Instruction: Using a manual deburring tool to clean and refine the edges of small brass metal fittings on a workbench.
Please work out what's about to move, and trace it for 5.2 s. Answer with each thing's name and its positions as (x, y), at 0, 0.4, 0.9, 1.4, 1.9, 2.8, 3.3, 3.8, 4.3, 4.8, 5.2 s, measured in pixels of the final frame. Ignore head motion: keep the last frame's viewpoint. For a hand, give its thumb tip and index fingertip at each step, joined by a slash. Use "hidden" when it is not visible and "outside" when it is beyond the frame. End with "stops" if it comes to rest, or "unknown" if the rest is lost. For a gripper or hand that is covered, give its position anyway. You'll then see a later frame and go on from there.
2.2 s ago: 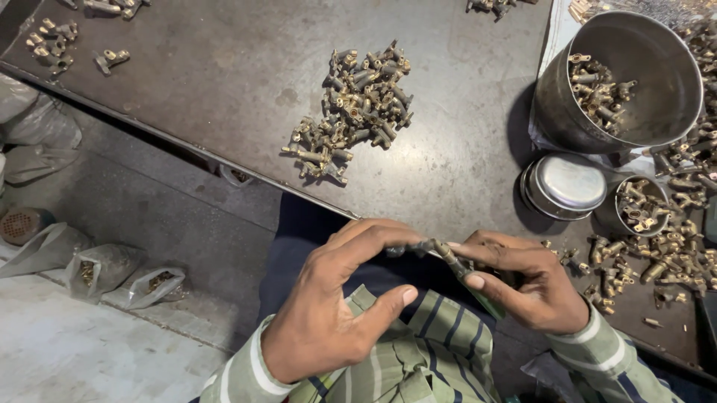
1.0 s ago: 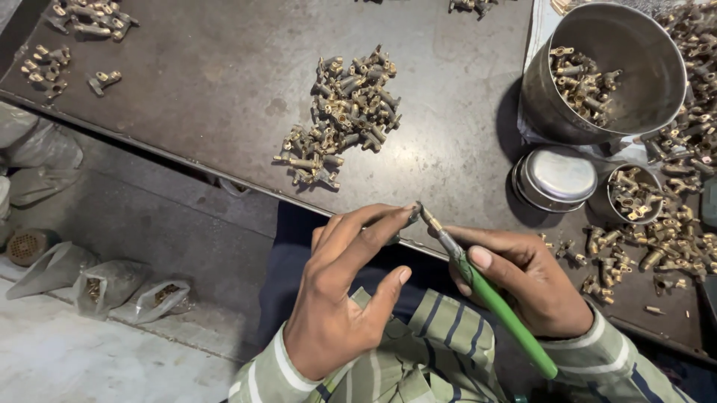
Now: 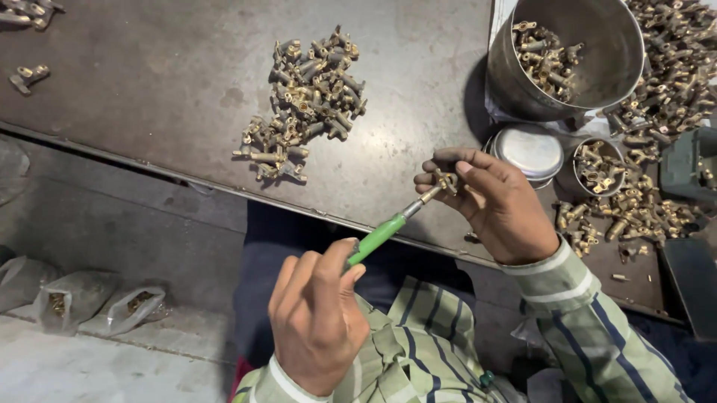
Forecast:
green-handled deburring tool: (375, 237) (382, 253) (361, 257) (358, 234) (361, 220) (367, 209) (361, 172) (374, 173) (354, 194) (356, 208) (351, 214)
flanged brass fitting: (446, 181) (445, 205) (422, 210) (430, 184) (415, 170) (428, 158) (416, 152) (435, 155) (462, 126) (424, 158) (426, 164)
tapered brass plug: (431, 193) hidden hidden hidden hidden hidden hidden hidden (421, 138) hidden hidden
left hand: (347, 267)/(346, 236) (352, 265)/(349, 237) (333, 273)/(325, 241) (327, 252)/(313, 215) (340, 237)/(324, 201) (349, 217)/(335, 180) (349, 189)/(344, 143) (350, 195)/(345, 164) (333, 204)/(314, 165) (342, 215)/(322, 174) (330, 221)/(312, 186)
right hand: (466, 165)/(440, 156) (448, 195)/(424, 187) (434, 218)/(420, 202) (451, 156)/(430, 175) (427, 167)/(414, 159) (439, 158)/(427, 150) (475, 140)/(438, 148) (464, 148)/(441, 141) (499, 115)/(480, 121) (476, 116)/(442, 145) (441, 158)/(428, 147)

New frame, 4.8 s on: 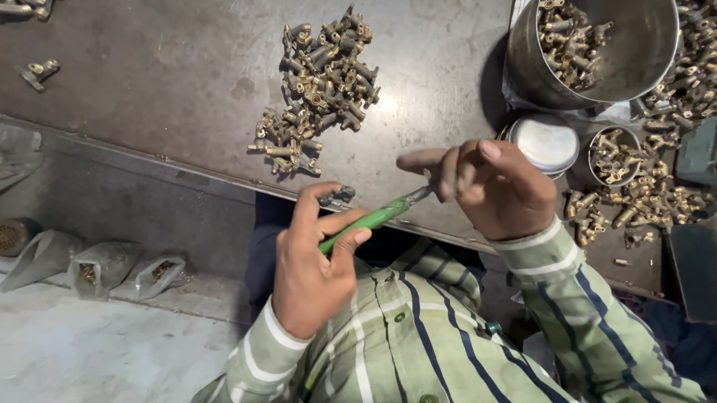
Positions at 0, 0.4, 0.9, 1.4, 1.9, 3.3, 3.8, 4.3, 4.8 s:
green-handled deburring tool: (372, 219) (367, 223) (364, 226) (400, 185) (325, 200) (265, 223) (259, 223) (253, 224) (332, 220)
flanged brass fitting: (439, 182) (438, 170) (445, 172) (471, 150) (407, 190) hidden hidden hidden hidden
left hand: (359, 226)/(339, 187) (347, 231)/(329, 195) (358, 228)/(332, 194) (384, 197)/(383, 151) (314, 212)/(289, 177) (260, 237)/(231, 215) (256, 237)/(224, 218) (248, 239)/(216, 223) (325, 230)/(302, 203)
right hand: (492, 145)/(457, 170) (454, 165)/(441, 152) (468, 174)/(454, 157) (473, 147)/(446, 153) (415, 178)/(402, 182) (353, 165)/(339, 146) (310, 159)/(309, 149) (314, 148)/(317, 138) (402, 173)/(390, 163)

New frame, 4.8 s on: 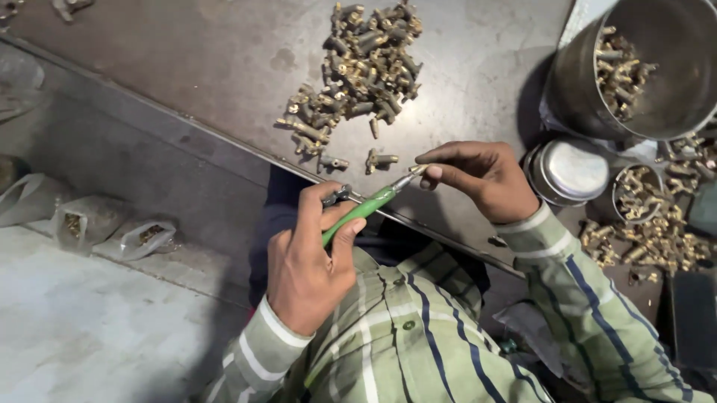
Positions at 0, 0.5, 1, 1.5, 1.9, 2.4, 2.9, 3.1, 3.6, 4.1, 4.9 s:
green-handled deburring tool: (364, 209) (361, 216) (356, 216) (335, 219) (331, 218) (349, 218) (331, 253) (322, 242) (409, 214) (504, 263) (514, 262)
flanged brass fitting: (381, 161) (381, 161) (381, 161) (381, 161) (411, 162) (422, 157) (384, 210) (355, 206) (441, 237) hidden hidden
tapered brass plug: (419, 169) (418, 179) (419, 171) (391, 167) (385, 175) (400, 176) (422, 170) (430, 168) (449, 163) (445, 181) (456, 175)
left hand: (355, 218)/(337, 187) (350, 231)/(339, 204) (347, 230)/(335, 205) (325, 225)/(304, 192) (327, 228)/(309, 198) (340, 233)/(327, 212) (326, 260)/(300, 237) (321, 249)/(299, 227) (400, 219)/(382, 180) (421, 231)/(421, 172) (437, 224)/(450, 170)
right hand: (434, 173)/(423, 162) (436, 174)/(422, 176) (441, 160)/(428, 162) (416, 159)/(402, 147) (417, 170)/(406, 156) (441, 147)/(427, 161) (426, 164)/(400, 180) (421, 160)/(404, 162) (442, 192)/(424, 202) (476, 222)/(458, 191) (489, 213)/(464, 185)

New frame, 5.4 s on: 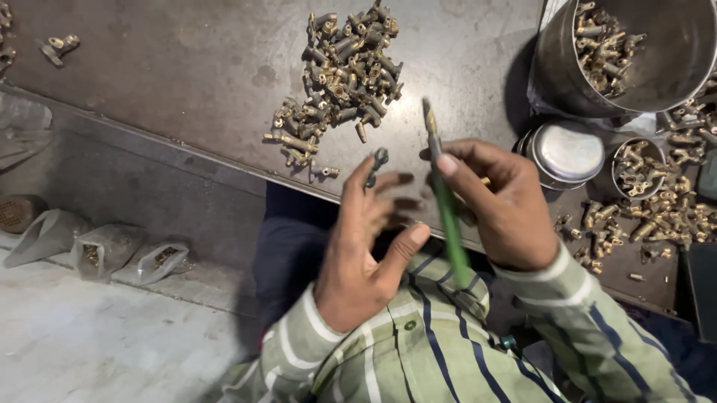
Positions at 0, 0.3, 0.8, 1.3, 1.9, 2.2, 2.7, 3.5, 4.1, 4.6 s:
green-handled deburring tool: (448, 213) (378, 193) (400, 195) (390, 205) (405, 204) (395, 204) (405, 196) (399, 208) (415, 145) (324, 155)
flanged brass fitting: (484, 182) (455, 166) (477, 151) (470, 162) (466, 156) (476, 144) (472, 152) (467, 163) (454, 113) (378, 16)
tapered brass plug: (429, 116) (441, 131) hidden hidden hidden (458, 155) hidden hidden hidden hidden
left hand: (422, 230)/(377, 154) (363, 208)/(343, 182) (377, 205)/(371, 176) (370, 212)/(354, 175) (389, 211)/(380, 182) (385, 214)/(374, 185) (383, 217)/(378, 193) (386, 216)/(378, 184) (400, 158)/(386, 114) (317, 163)/(288, 132)
right hand: (446, 168)/(428, 160) (473, 144)/(449, 130) (492, 143)/(470, 122) (499, 165)/(481, 131) (482, 150)/(469, 143) (492, 142)/(479, 138) (506, 136)/(471, 129) (486, 158)/(468, 150) (456, 105)/(446, 100) outside

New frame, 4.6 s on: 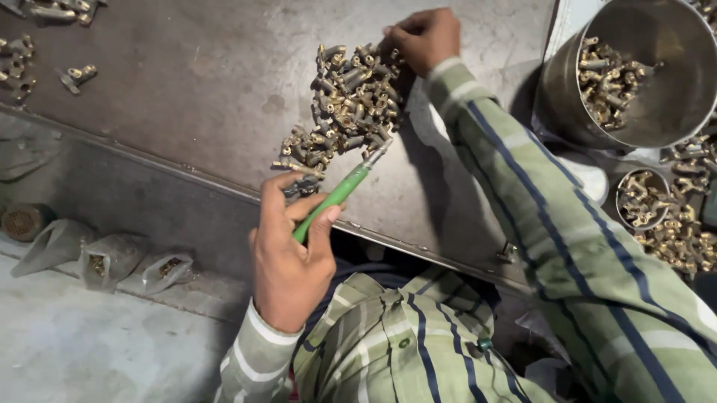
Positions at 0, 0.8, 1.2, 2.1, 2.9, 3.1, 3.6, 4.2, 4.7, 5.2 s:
green-handled deburring tool: (336, 197) (379, 241) (304, 271) (501, 280) (517, 308) (491, 287) (393, 243) (394, 250) (410, 250) (415, 242)
flanged brass fitting: hidden (422, 188) (332, 228) hidden hidden hidden (478, 182) (459, 196) (463, 194) (472, 187)
tapered brass plug: hidden hidden hidden (446, 200) (447, 224) (443, 189) (454, 199) hidden hidden hidden
left hand: (329, 205)/(303, 176) (380, 257)/(365, 221) (304, 278)/(289, 261) (411, 274)/(397, 215) (426, 274)/(442, 227) (440, 285)/(408, 207) (373, 258)/(365, 234) (373, 257)/(367, 229) (392, 266)/(387, 238) (403, 255)/(393, 220)
right hand: (386, 29)/(396, 30) (431, 213)/(432, 197) (421, 200)/(410, 190) (475, 235)/(459, 211) (478, 256)/(452, 232) (472, 231)/(448, 214) (507, 170)/(482, 158) (477, 195)/(464, 172) (476, 196)/(464, 186) (489, 188)/(476, 177)

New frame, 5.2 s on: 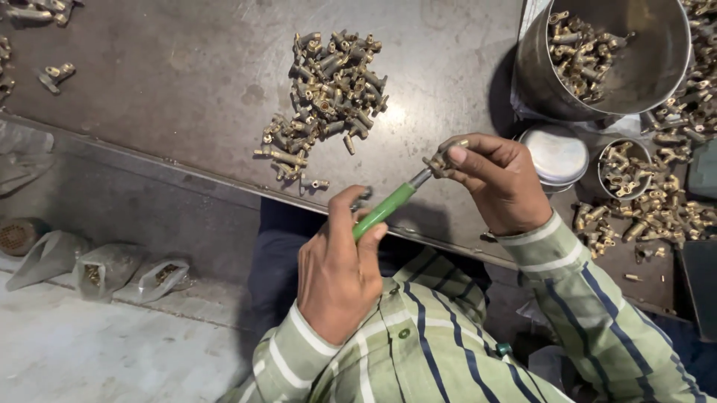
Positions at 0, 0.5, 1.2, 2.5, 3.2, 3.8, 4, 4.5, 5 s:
green-handled deburring tool: (384, 208) (380, 218) (360, 210) (392, 192) (315, 252) (395, 232) (463, 238) (485, 263) (471, 249)
flanged brass fitting: (445, 158) (450, 168) (410, 188) hidden hidden hidden hidden hidden hidden
flanged brass fitting: hidden hidden hidden (430, 144) (343, 215) hidden hidden hidden hidden
tapered brass plug: hidden hidden hidden (426, 159) (424, 162) (422, 164) (412, 165) (417, 188) (417, 158)
left hand: (374, 224)/(360, 187) (365, 225)/(348, 190) (341, 221)/(336, 175) (380, 215)/(375, 181) (311, 265)/(293, 239) (392, 229)/(370, 182) (386, 240)/(364, 181) (393, 233)/(399, 181) (405, 234)/(376, 166)
right hand: (461, 157)/(448, 148) (464, 158)/(455, 149) (533, 105)/(510, 110) (446, 161)/(440, 156) (401, 171)/(390, 165) (414, 209)/(394, 199) (443, 196)/(430, 182) (452, 217)/(429, 195) (448, 194)/(426, 181)

